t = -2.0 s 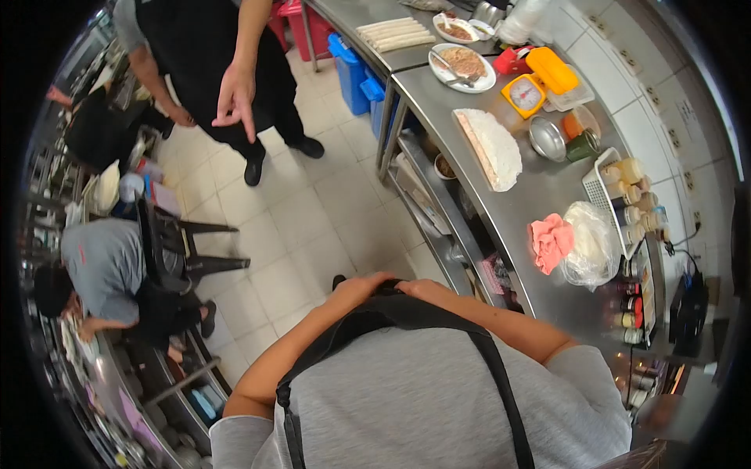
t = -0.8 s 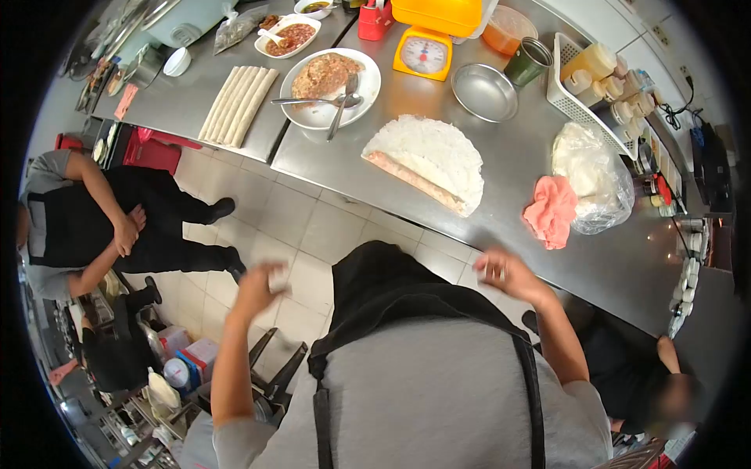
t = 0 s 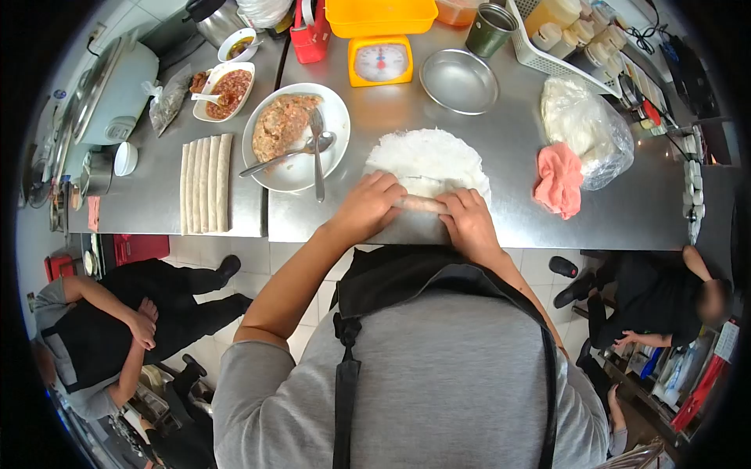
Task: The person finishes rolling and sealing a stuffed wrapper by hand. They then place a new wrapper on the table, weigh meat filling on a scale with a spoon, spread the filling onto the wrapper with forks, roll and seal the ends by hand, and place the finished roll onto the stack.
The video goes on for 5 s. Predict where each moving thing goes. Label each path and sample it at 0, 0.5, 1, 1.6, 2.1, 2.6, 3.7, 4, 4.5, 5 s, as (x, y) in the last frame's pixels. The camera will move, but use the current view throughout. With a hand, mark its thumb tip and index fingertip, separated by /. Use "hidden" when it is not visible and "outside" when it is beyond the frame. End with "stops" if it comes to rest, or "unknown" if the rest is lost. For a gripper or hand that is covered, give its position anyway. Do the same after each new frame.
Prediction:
stuffed spring roll wrapper: (424, 188) (427, 179) (429, 189) (426, 187) (424, 184) (427, 179) (422, 174) (420, 173) (424, 169) (425, 157)
left hand: (396, 213)/(404, 195) (421, 217)/(432, 200) (418, 216)/(425, 200) (400, 209)/(407, 194) (409, 198)/(416, 186) (413, 205)/(426, 189) (396, 190)/(407, 170) (393, 179)/(396, 167) (415, 176)/(430, 149) (415, 161)/(419, 147)
right hand: (444, 218)/(439, 199) (450, 219)/(444, 195) (449, 218)/(446, 190) (446, 212)/(443, 188) (433, 205)/(430, 188) (431, 202)/(428, 190) (444, 196)/(442, 181) (450, 186)/(448, 180) (438, 183)/(436, 169) (440, 164)/(438, 151)

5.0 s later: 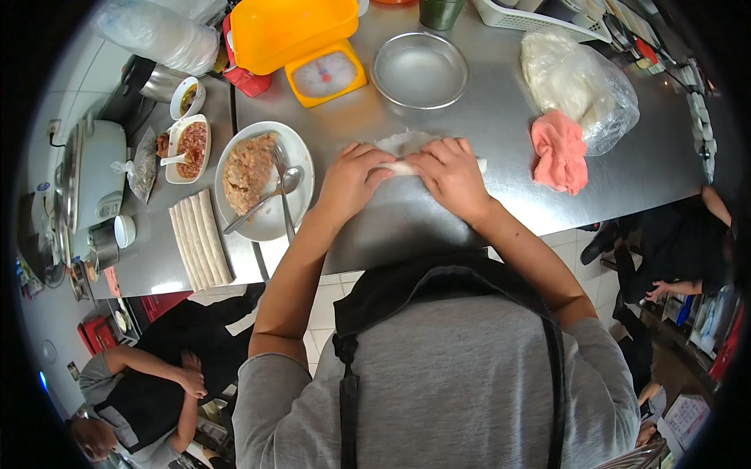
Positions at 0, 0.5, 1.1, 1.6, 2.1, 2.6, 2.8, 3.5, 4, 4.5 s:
stuffed spring roll wrapper: (401, 165) (396, 156) (421, 221) (427, 222) (425, 224) (423, 231) (424, 225) (427, 225) (425, 222) (404, 204)
left hand: (390, 176)/(390, 159) (381, 171)/(379, 153) (397, 251)/(399, 228) (405, 73)/(425, 64) (397, 194)/(427, 190) (438, 196)/(475, 181) (379, 232)/(417, 217) (428, 194)/(472, 179) (349, 214)/(377, 185) (330, 245)/(344, 212)
right hand: (417, 173)/(411, 160) (418, 165)/(408, 148) (447, 239)/(425, 221) (438, 249)/(424, 219) (441, 244)/(433, 221) (441, 243)/(432, 221) (441, 243)/(432, 222) (443, 242)/(431, 222) (439, 254)/(424, 228) (405, 224)/(390, 181)

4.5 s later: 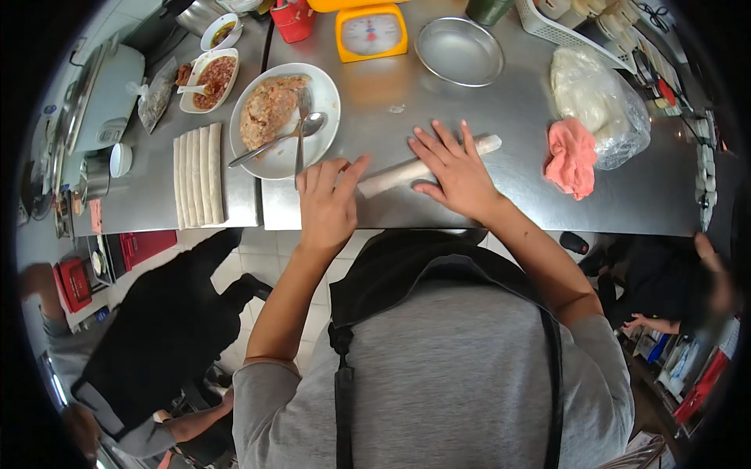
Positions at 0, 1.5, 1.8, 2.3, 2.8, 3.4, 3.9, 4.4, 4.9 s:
stuffed spring roll wrapper: (422, 168) (463, 155) (453, 152) (448, 144) (438, 135) (438, 143) (431, 156) (422, 159) (437, 153)
left hand: (343, 190)/(367, 156) (451, 169)/(465, 150) (441, 162)/(449, 147) (430, 147)/(432, 130) (412, 146)/(410, 133) (431, 166)/(438, 145) (423, 162)/(413, 152) (406, 155)/(409, 135) (403, 162)/(413, 149)
right hand: (418, 189)/(414, 142) (406, 152)/(408, 147) (399, 147)/(423, 154) (402, 148)/(422, 148) (393, 150)/(409, 149) (403, 155)/(388, 145) (395, 158)/(401, 158) (384, 179)/(380, 166) (389, 174)/(384, 155)

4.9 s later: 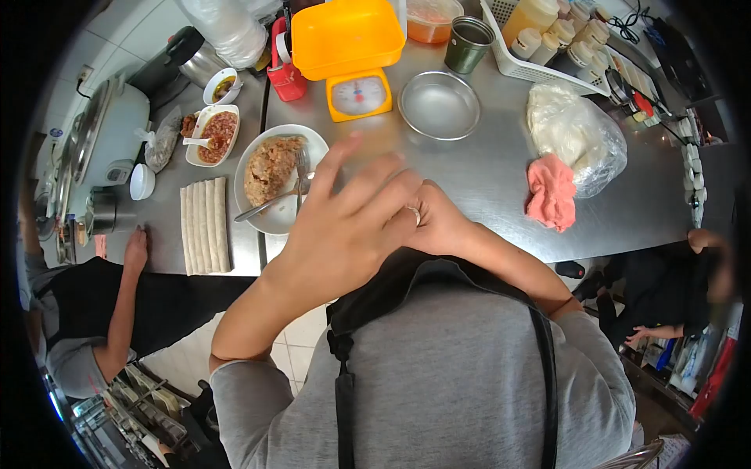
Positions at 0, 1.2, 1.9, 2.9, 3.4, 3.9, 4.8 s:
stuffed spring roll wrapper: (415, 216) (491, 183) (493, 190) (493, 194) (487, 189) (482, 194) (472, 216)
left hand: (387, 226)/(394, 216) (496, 135)/(534, 123) (481, 192)/(489, 178) (473, 197)/(493, 186) (464, 210)/(489, 195) (472, 191)/(475, 178) (457, 211)/(470, 199)
right hand: (377, 234)/(372, 218) (444, 196)/(441, 185) (439, 188)/(450, 182) (437, 195)/(464, 195) (438, 191)/(455, 192) (440, 188)/(452, 191) (428, 227)/(439, 214)

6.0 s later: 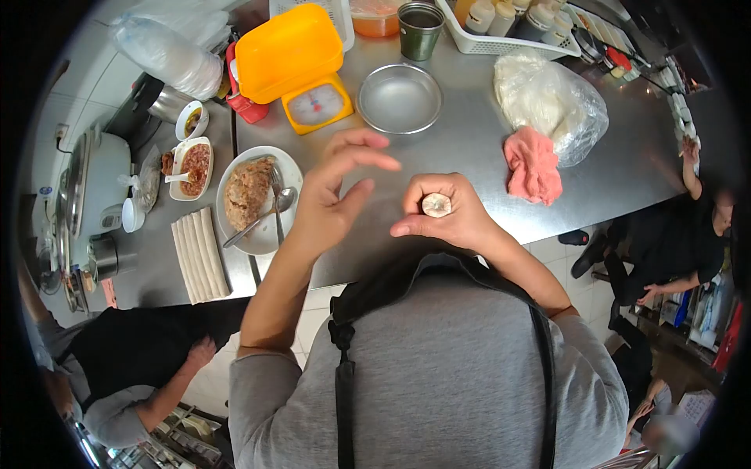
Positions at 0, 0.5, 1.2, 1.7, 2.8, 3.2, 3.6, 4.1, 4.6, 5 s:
stuffed spring roll wrapper: (437, 205) (377, 235) (175, 253) (179, 264) stops
pink cloth: (533, 165) (533, 165) (533, 165) (533, 165) (533, 165) (520, 164) (561, 207) (616, 181) stops
clear plastic bag of wrappers: (550, 107) (550, 107) (550, 107) (550, 107) (550, 107) (550, 107) (550, 107) (558, 120) (536, 115) (541, 113)
left hand: (369, 198)/(398, 174) (409, 252)/(402, 223) (181, 258)/(175, 251) (181, 270)/(179, 261) (168, 259)/(156, 253) (174, 274)/(164, 266) (325, 234)/(339, 218) (484, 249)/(506, 233) (449, 316)/(462, 299) (400, 290)/(410, 281)
right hand: (390, 229)/(411, 222) (392, 207)/(373, 207) (458, 192)/(447, 182) (464, 165)/(451, 157) (534, 143)/(539, 146) (517, 175)/(523, 154) (583, 202)/(579, 200) (552, 137)/(546, 118) (531, 97)/(512, 108) (528, 98)/(518, 99)

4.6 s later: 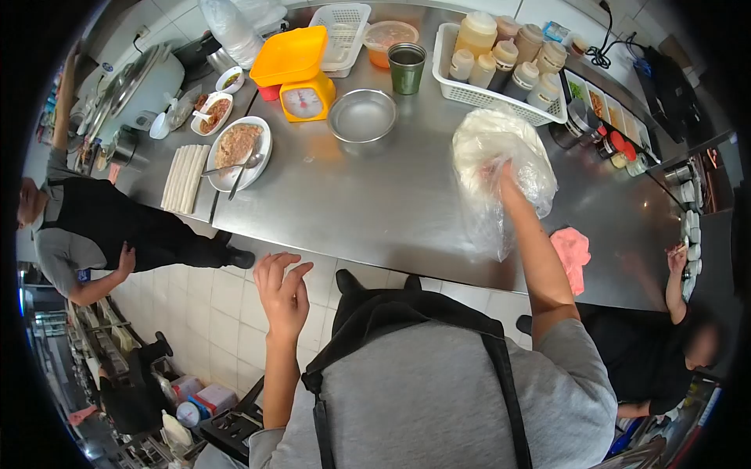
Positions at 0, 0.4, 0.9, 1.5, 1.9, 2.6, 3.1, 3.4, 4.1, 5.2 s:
clear plastic bag of wrappers: (502, 174) (504, 171) (501, 167) (504, 174) (515, 178) (465, 176) stops
stack of round wrappers: hidden hidden hidden hidden (516, 174) (555, 236) (331, 185) (333, 200) (323, 196) (300, 200)
single thin wrapper: hidden hidden hidden hidden hidden hidden hidden hidden (358, 232) (366, 215)
left hand: (297, 278)/(308, 266) (285, 251)/(292, 246) (295, 212)/(298, 207) (294, 210)/(296, 206) (294, 210)/(296, 206) (294, 212)/(296, 205) (269, 196)/(304, 188) (301, 224)/(303, 208) (359, 215)/(357, 211) (277, 199)/(277, 191)
right hand: (502, 155)/(483, 162) (498, 155)/(488, 154) (468, 143)/(495, 135) (482, 148)/(489, 149) (546, 161)/(547, 158) (625, 169)/(606, 152) (380, 165)/(376, 166) (374, 216)/(377, 205) (373, 216)/(366, 219) (391, 235)/(380, 199)

